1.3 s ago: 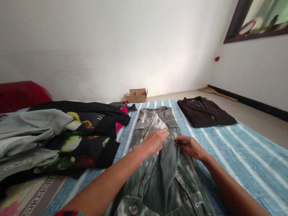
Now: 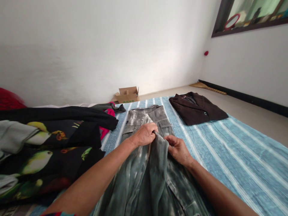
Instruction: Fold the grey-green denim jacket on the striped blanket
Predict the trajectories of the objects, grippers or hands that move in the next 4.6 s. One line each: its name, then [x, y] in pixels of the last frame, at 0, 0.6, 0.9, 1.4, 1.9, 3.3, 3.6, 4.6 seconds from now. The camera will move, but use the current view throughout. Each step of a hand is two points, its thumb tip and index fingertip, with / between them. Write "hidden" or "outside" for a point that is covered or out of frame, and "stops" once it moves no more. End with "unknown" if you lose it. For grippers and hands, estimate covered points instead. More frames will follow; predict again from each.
left hand: [150, 134]/[155, 137] [151, 135]/[156, 137] [152, 135]/[156, 137] [152, 135]/[156, 137] [153, 135]/[157, 137] [163, 137]/[160, 130] [165, 138]/[160, 129] [159, 154]/[157, 144]
right hand: [161, 146]/[163, 145] [163, 148]/[169, 146] [164, 147]/[167, 144] [167, 149]/[169, 145] [168, 147]/[168, 147] [169, 145]/[174, 154] [169, 146]/[174, 153] [164, 154]/[163, 152]

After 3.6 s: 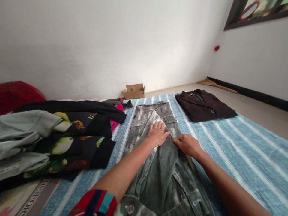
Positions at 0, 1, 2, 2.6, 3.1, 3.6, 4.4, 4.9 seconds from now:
grey-green denim jacket: [161, 154] [157, 149] stops
left hand: [170, 132]/[165, 124] [164, 146]/[162, 137] [155, 170]/[150, 149] [166, 140]/[164, 132] [167, 139]/[163, 131] [167, 134]/[160, 125] [165, 121]/[157, 115] unknown
right hand: [174, 140]/[179, 147] [169, 147]/[168, 145] [169, 147]/[170, 142] [167, 147]/[168, 141] [170, 144]/[168, 141] [168, 146]/[169, 138] stops

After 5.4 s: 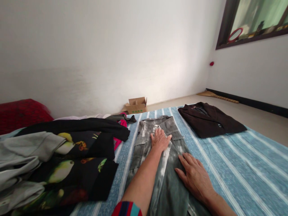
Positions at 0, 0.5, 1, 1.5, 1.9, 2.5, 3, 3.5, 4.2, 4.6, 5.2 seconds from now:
left hand: [170, 135]/[163, 130] [166, 136]/[160, 131] [156, 134]/[150, 130] [158, 131]/[149, 127] [158, 132]/[149, 125] [157, 129]/[149, 125] [157, 129]/[150, 124] [157, 127]/[152, 122] [175, 187]/[168, 161] [180, 197]/[169, 161] [196, 211]/[178, 167]

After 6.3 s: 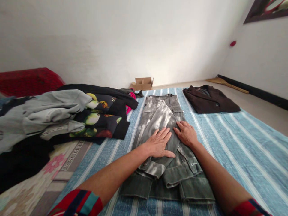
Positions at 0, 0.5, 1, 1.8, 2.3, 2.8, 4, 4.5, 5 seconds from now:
left hand: [176, 157]/[171, 133] [173, 158]/[173, 142] [173, 159]/[173, 142] unknown

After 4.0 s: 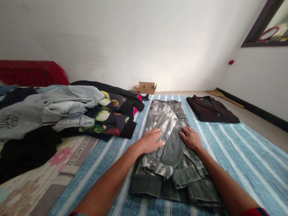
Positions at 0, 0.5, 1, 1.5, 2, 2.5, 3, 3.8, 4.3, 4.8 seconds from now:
left hand: [164, 143]/[163, 136] [158, 145]/[159, 137] [155, 141]/[158, 135] stops

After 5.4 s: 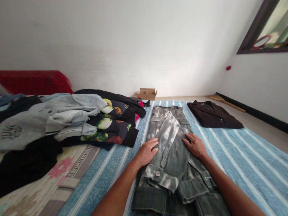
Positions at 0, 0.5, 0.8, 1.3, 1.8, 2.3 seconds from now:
right hand: [184, 139]/[184, 135] [184, 139]/[184, 135] [184, 139]/[184, 135] [184, 148]/[185, 138] [174, 201]/[167, 189] [176, 205]/[167, 191]

